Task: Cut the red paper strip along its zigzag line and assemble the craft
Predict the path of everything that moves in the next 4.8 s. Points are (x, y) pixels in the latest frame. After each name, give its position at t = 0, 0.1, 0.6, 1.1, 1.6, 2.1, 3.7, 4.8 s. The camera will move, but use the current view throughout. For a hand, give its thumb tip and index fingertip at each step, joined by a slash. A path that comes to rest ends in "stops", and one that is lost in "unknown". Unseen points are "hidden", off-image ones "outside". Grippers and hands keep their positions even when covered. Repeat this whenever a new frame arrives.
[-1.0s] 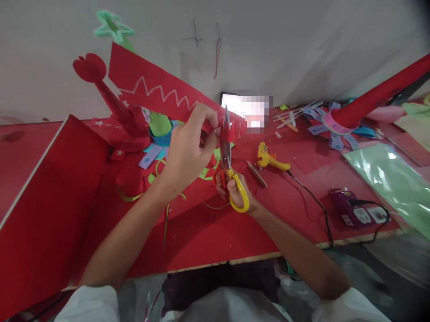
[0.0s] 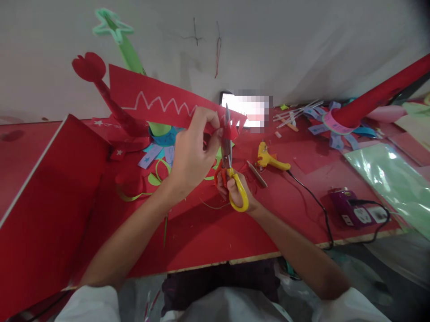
red paper strip with zigzag line: (171, 104) (171, 104) (172, 106) (173, 106) (180, 90) (194, 105) (188, 40) (234, 75)
yellow-handled scissors: (228, 167) (228, 167) (228, 168) (228, 168) (231, 167) (235, 167) (226, 172) (224, 176)
left hand: (222, 130)/(218, 130) (223, 130)/(218, 131) (221, 131)/(219, 131) (220, 131)/(219, 130) (216, 126)/(215, 110) (217, 133)/(212, 91) (187, 102)/(173, 110) (194, 112)/(187, 123)
right hand: (228, 180)/(221, 184) (228, 180)/(222, 184) (228, 181)/(222, 185) (226, 181)/(221, 186) (229, 180)/(223, 184) (231, 183)/(223, 180) (224, 190)/(220, 185) (220, 190)/(223, 190)

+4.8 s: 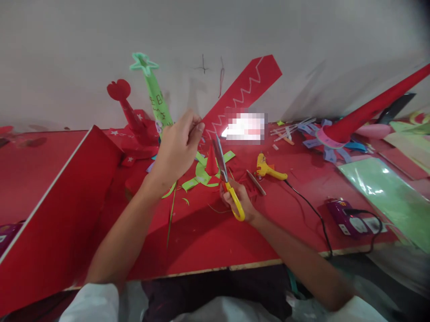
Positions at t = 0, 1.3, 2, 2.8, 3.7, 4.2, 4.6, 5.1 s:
red paper strip with zigzag line: (235, 100) (249, 111) (250, 109) (249, 114) (247, 120) (248, 120) (240, 118) (228, 127)
left hand: (203, 126)/(197, 135) (216, 133)/(211, 135) (216, 133)/(213, 135) (216, 130)/(210, 134) (214, 131)/(206, 136) (215, 131)/(206, 136) (209, 122)/(201, 130) (201, 116)/(197, 127)

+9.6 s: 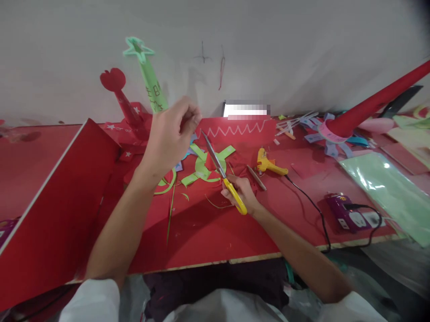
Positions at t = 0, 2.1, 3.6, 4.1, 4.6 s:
red paper strip with zigzag line: (234, 131) (251, 146) (228, 75) (240, 95) (242, 98)
yellow-handled scissors: (224, 179) (266, 164) (227, 179) (228, 178) (230, 178)
left hand: (201, 114)/(197, 122) (235, 160)/(228, 162) (204, 111)/(196, 127) (212, 123)/(201, 136) (210, 126)/(202, 138)
right hand: (217, 191)/(229, 191) (240, 166)/(248, 170) (216, 193)/(226, 189) unknown

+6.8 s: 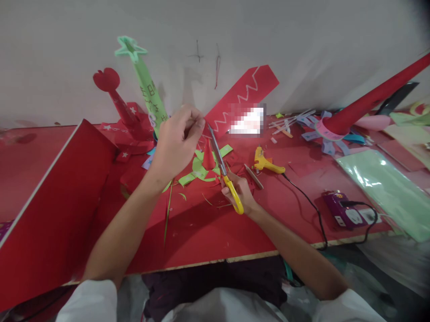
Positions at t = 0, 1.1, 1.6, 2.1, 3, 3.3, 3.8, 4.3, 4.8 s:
red paper strip with zigzag line: (234, 106) (219, 97) (218, 116) (220, 132) stops
left hand: (204, 124)/(198, 131) (194, 107)/(187, 118) (192, 111)/(188, 118) (192, 122)/(192, 132) (192, 124)/(194, 134) (193, 123)/(193, 133) (196, 123)/(195, 132) (197, 122)/(195, 132) (192, 123)/(194, 134)
right hand: (214, 188)/(229, 188) (212, 190)/(219, 188) (213, 192)/(221, 189) (214, 191)/(223, 190) stops

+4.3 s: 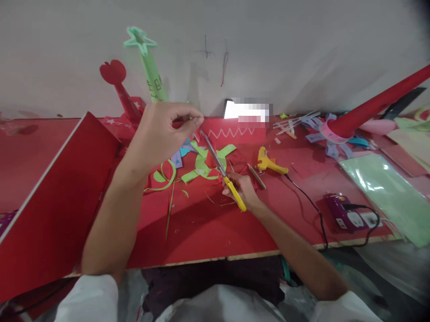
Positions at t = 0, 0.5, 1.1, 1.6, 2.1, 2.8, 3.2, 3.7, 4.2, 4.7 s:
red paper strip with zigzag line: (227, 133) (227, 133) (227, 132) (224, 133) (229, 117) (251, 147) (250, 146) (239, 101) (226, 74) (245, 105)
yellow-handled scissors: (225, 178) (225, 178) (225, 178) (224, 179) (230, 179) (267, 163) (267, 164) (252, 167) (241, 171) (231, 175)
left hand: (207, 118)/(203, 128) (201, 119)/(202, 131) (199, 120)/(201, 131) (195, 121)/(197, 130) (205, 124)/(200, 125) (240, 158)/(228, 160) (234, 155)/(226, 157) (217, 125)/(212, 134) (207, 102)/(200, 108) (221, 125)/(224, 117)
right hand: (217, 190)/(228, 188) (215, 190)/(229, 189) (217, 189)/(230, 189) (216, 190)/(229, 189) (216, 185)/(231, 184) (243, 165)/(248, 169) (243, 166)/(247, 171) (236, 178)/(238, 178) unknown

